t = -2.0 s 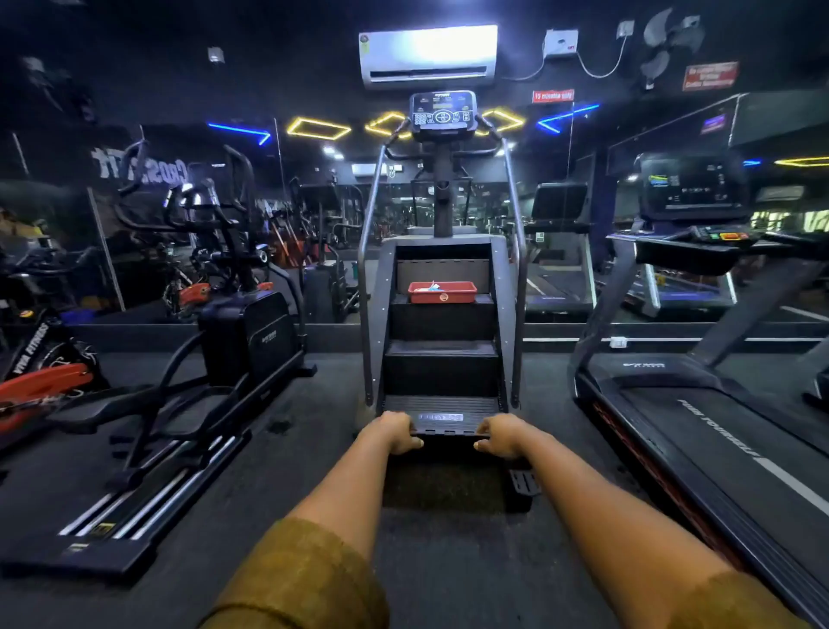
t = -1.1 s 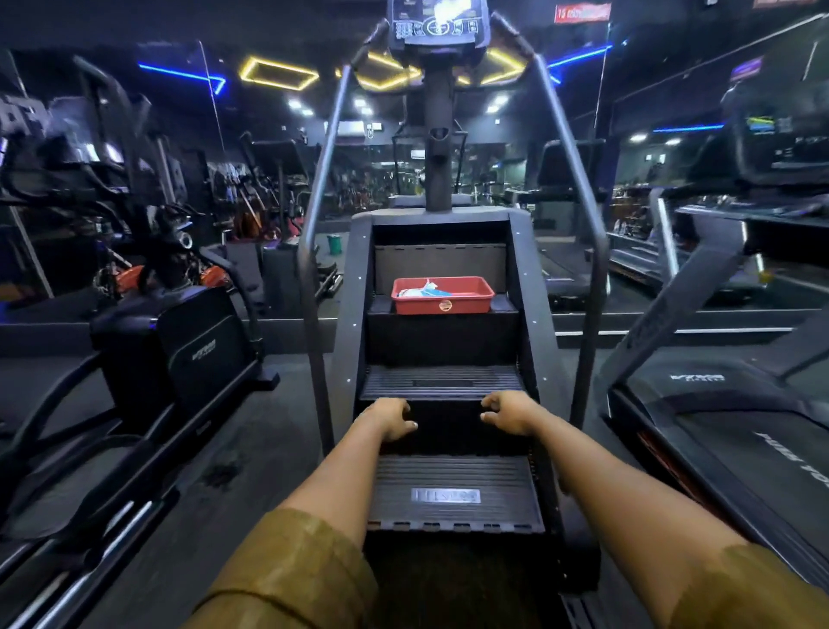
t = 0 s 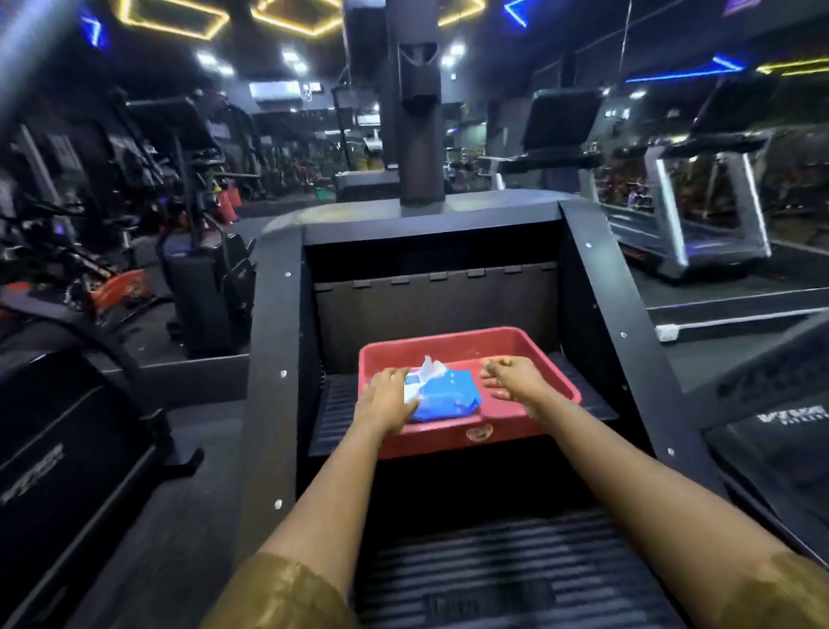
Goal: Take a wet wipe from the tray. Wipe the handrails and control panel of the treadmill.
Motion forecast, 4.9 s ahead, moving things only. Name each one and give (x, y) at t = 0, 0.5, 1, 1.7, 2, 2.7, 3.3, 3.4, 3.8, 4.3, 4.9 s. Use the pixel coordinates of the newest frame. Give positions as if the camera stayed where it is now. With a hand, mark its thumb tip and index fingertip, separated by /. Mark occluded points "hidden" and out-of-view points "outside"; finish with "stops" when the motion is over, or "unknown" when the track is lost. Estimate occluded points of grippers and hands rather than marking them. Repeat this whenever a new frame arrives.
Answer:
white wet wipe: (431, 370) (429, 370) (443, 359) (516, 407) outside hidden hidden hidden hidden outside outside
left hand: (417, 398)/(405, 365) (423, 402)/(410, 378) (419, 397)/(409, 375) (424, 452)/(411, 420) outside/(436, 603) outside unknown
right hand: (488, 369)/(480, 369) (434, 372)/(444, 378) (456, 351)/(459, 355) (522, 396)/(522, 393) (576, 618)/(574, 616) unknown

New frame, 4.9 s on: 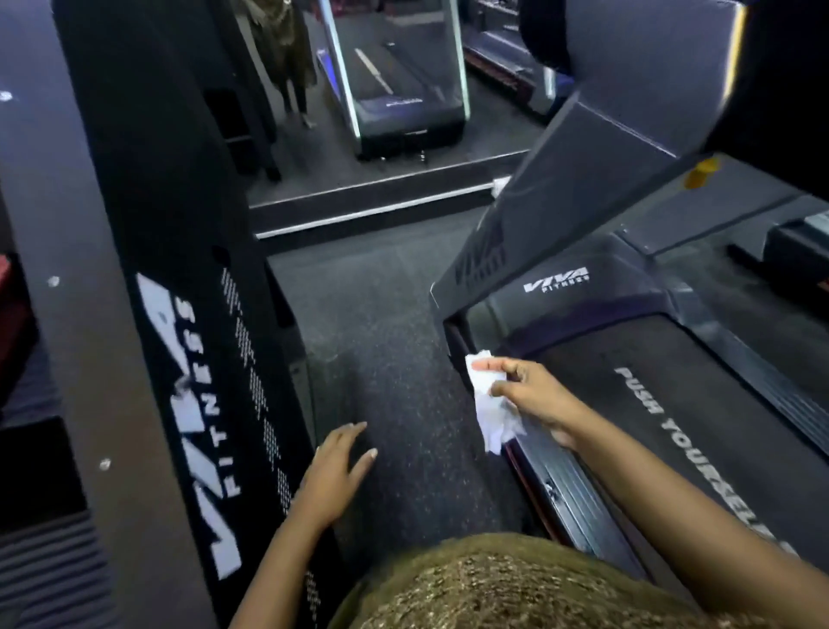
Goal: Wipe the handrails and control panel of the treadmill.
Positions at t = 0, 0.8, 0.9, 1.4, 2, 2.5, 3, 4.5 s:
white wet wipe: (494, 403) (514, 305) (515, 316) (538, 295) (540, 258) (668, 203) outside outside
left hand: (375, 442)/(366, 414) (474, 293)/(509, 302) (481, 298)/(523, 314) (540, 285)/(576, 271) (540, 232)/(562, 237) (651, 51)/outside (701, 55)/outside (704, 56)/outside
right hand: (495, 385)/(471, 361) (517, 300)/(526, 294) (515, 313)/(529, 309) (527, 304)/(574, 276) (565, 255)/(567, 242) (687, 182)/(679, 172) outside outside

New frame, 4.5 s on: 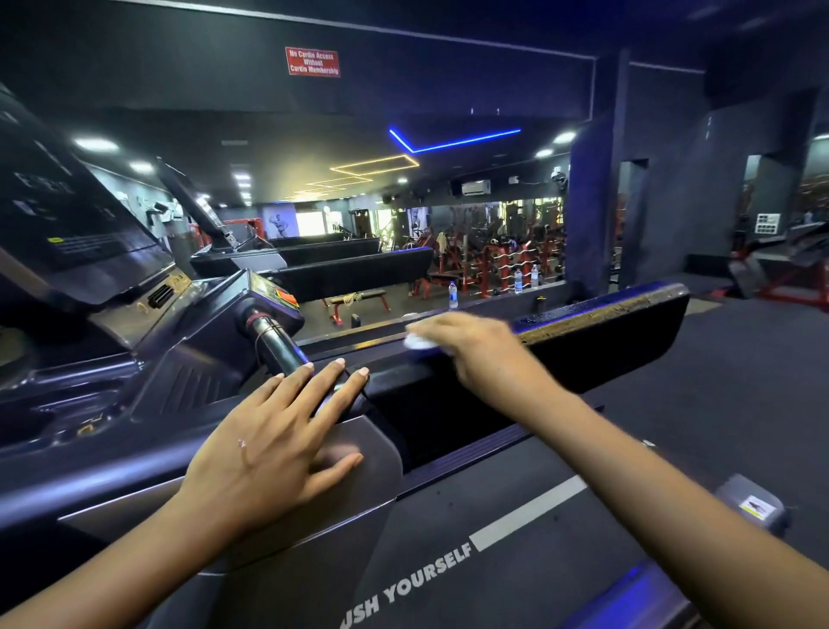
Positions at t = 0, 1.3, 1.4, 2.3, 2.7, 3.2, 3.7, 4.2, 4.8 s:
white wet wipe: (421, 341) (540, 327) (501, 337) (461, 344) (561, 312) (548, 332) (524, 329) (603, 298) (632, 307)
left hand: (356, 446)/(348, 368) (409, 431)/(432, 333) (410, 430)/(432, 332) (452, 407)/(459, 322) (492, 391)/(500, 316) (492, 395)/(502, 318) (491, 397)/(503, 323) (561, 361)/(567, 308) (565, 372)/(577, 308)
right hand: (462, 346)/(415, 324) (562, 352)/(545, 317) (541, 365)/(515, 322) (494, 348)/(468, 328) (604, 326)/(561, 305) (579, 345)/(549, 318) (558, 331)/(521, 316) (634, 306)/(594, 288) (642, 331)/(630, 299)

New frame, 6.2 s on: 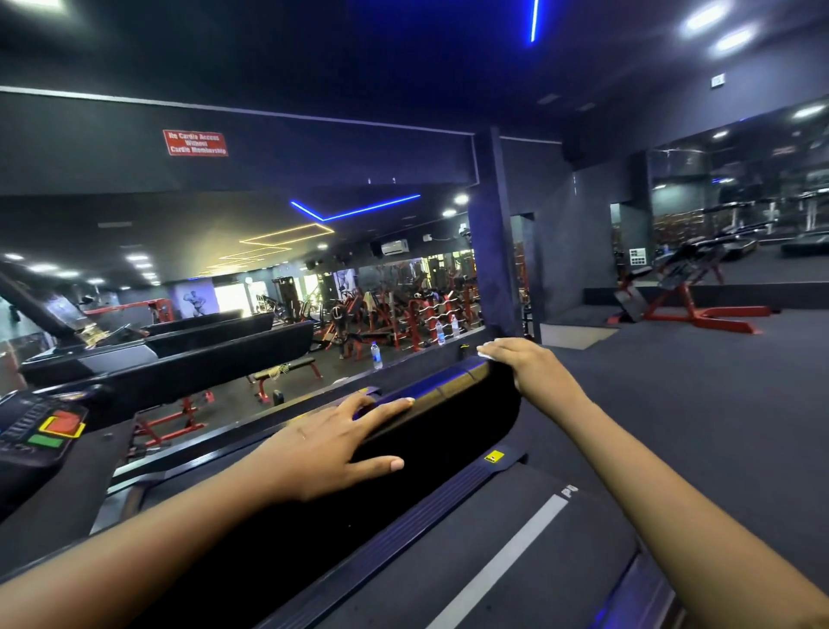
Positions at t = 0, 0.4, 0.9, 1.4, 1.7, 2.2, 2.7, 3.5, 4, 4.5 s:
white wet wipe: (487, 354) (530, 374) (526, 438) (474, 415) (507, 400) (450, 413) (500, 428) (488, 457) (507, 420) (421, 475)
right hand: (512, 376)/(481, 355) (535, 388)/(525, 353) (537, 448)/(533, 409) (478, 437)/(477, 399) (514, 416)/(511, 384) (469, 434)/(456, 397) (500, 457)/(500, 416) (492, 452)/(476, 448) (514, 439)/(515, 409) (440, 489)/(435, 447)

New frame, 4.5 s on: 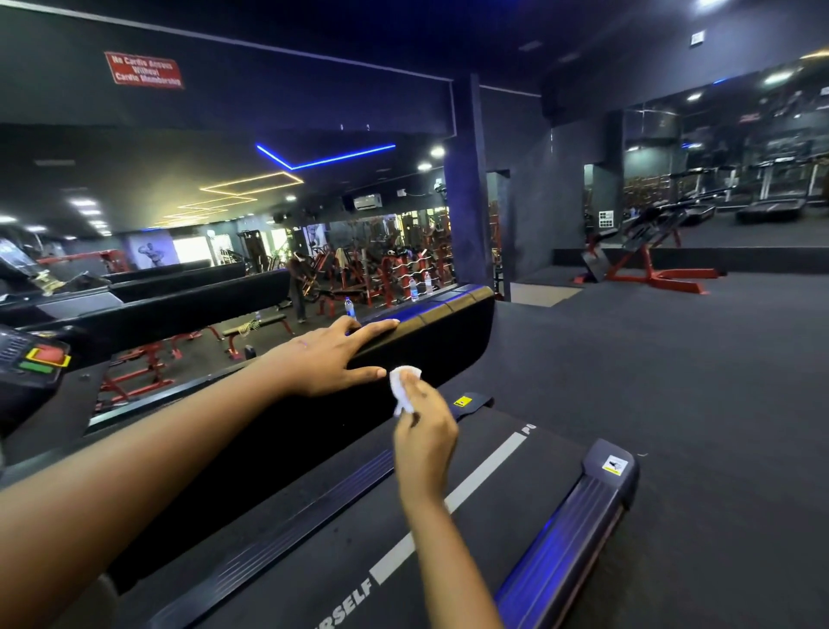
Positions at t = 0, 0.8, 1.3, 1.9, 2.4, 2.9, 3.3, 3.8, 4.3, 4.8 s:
white wet wipe: (403, 388) (423, 349) (407, 396) (397, 416) (397, 400) (281, 462) (361, 370) (390, 334) (316, 348) (343, 338)
left hand: (384, 370)/(397, 314) (333, 392)/(347, 325) (334, 392)/(346, 326) (335, 391)/(346, 326) (276, 423)/(296, 342) (177, 470)/(233, 367) (189, 473)/(243, 365) (187, 473)/(229, 369) (131, 492)/(218, 372) (149, 493)/(208, 381)
right hand: (419, 398)/(415, 364) (442, 365)/(434, 334) (405, 422)/(410, 379) (400, 425)/(408, 398) (397, 423)/(402, 387) (297, 494)/(295, 437) (364, 396)/(366, 355) (401, 362)/(384, 337) (336, 361)/(318, 340) (352, 337)/(345, 324)

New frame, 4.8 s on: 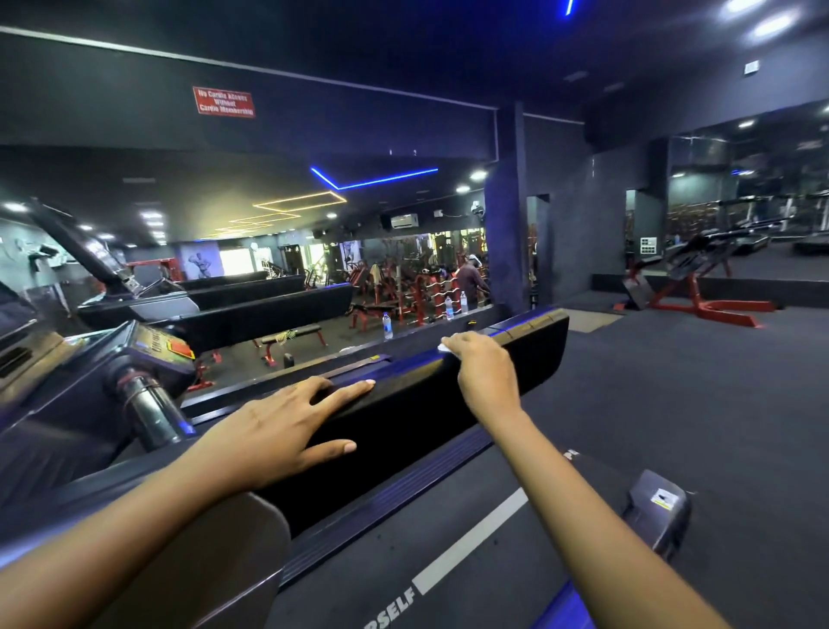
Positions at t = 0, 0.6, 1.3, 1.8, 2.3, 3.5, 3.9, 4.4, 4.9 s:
white wet wipe: (444, 348) (427, 399) (355, 373) (333, 410) (260, 481) (395, 452) (282, 518) (310, 457) (416, 491)
left hand: (344, 455)/(371, 374) (222, 506)/(270, 397) (231, 508)/(263, 381) (231, 513)/(259, 394) (221, 517)/(272, 417) (226, 512)/(273, 416) (226, 514)/(278, 413) (227, 513)/(275, 414) (249, 513)/(312, 397)
right hand: (455, 347)/(444, 336) (421, 416)/(418, 379) (373, 370)/(362, 363) (366, 427)/(345, 388) (263, 503)/(255, 455) (399, 481)/(407, 438) (296, 538)/(291, 486) (305, 483)/(309, 439) (418, 502)/(414, 459)

